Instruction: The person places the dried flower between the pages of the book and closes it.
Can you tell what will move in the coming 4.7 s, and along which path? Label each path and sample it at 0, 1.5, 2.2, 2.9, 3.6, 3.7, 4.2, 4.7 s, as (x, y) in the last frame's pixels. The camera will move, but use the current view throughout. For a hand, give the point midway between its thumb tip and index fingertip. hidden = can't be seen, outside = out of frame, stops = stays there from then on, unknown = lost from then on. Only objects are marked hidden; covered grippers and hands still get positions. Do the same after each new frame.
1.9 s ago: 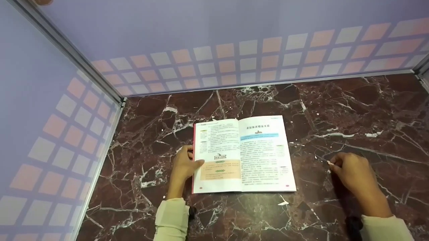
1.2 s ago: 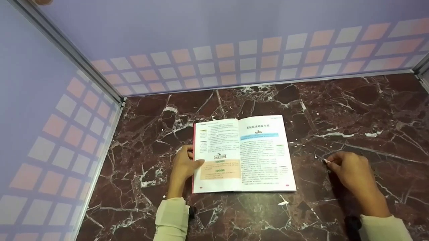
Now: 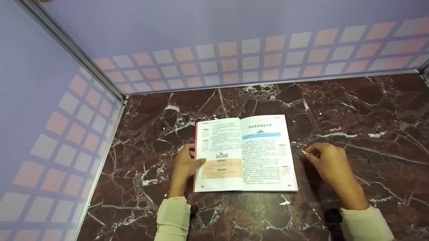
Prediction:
small pale dried flower: (304, 153) (280, 154) (272, 155) (265, 155) (260, 156) stops
right hand: (304, 151) (281, 153) (272, 153) (265, 154) (260, 155) stops

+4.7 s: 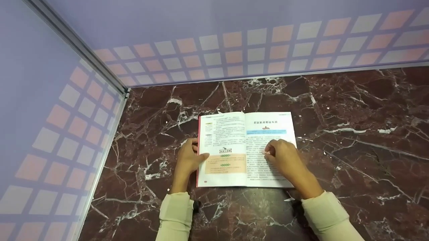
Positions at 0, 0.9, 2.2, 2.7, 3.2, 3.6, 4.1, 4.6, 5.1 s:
right hand: (265, 151) (272, 148) (288, 144) (282, 146) (281, 148) (279, 144) (276, 140) (257, 145) (231, 162)

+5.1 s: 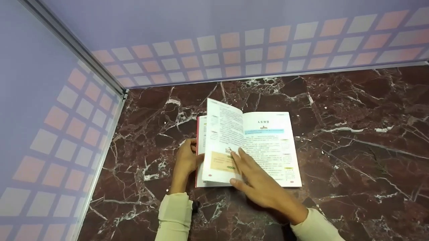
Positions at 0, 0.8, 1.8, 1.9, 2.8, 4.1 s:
right hand: (230, 161) (227, 174) (229, 175) (230, 174) (257, 159) (284, 148)

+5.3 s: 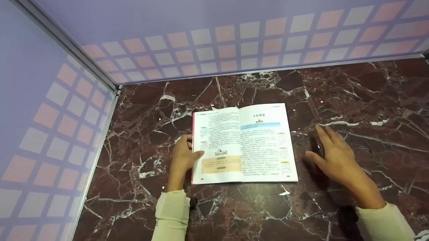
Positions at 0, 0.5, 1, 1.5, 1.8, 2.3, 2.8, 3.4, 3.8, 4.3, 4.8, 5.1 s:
right hand: (309, 136) (312, 135) (322, 134) (335, 135) (345, 137) (365, 139) (369, 147) (371, 156) (373, 158) (381, 158) (368, 151) (366, 149)

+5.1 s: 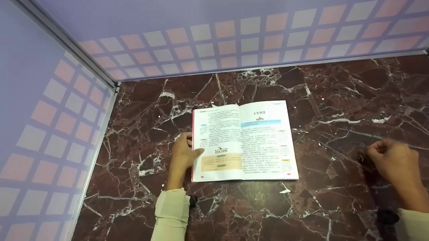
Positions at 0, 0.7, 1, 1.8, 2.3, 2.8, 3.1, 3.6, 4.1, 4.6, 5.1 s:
green dried flower sprig: (362, 154) (358, 151) (353, 150) (338, 146) (331, 145) (321, 143) (317, 142) (307, 141) (298, 139) (286, 137) (284, 136)
right hand: (368, 147) (364, 143) (358, 142) (338, 138) (332, 137) (322, 137) (318, 136) (308, 137) (297, 137) (287, 136) (283, 136)

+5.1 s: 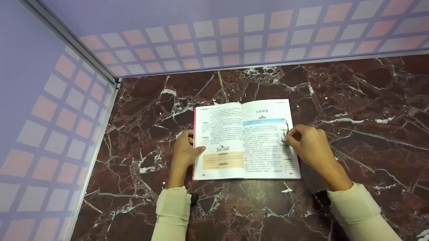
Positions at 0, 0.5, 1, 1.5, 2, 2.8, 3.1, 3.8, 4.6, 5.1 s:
green dried flower sprig: (286, 135) (282, 135) (277, 136) (274, 136) (271, 138) (268, 141) stops
right hand: (285, 135) (281, 135) (277, 136) (273, 136) (271, 138) (267, 143) (268, 143) (267, 141) (293, 133) (293, 133)

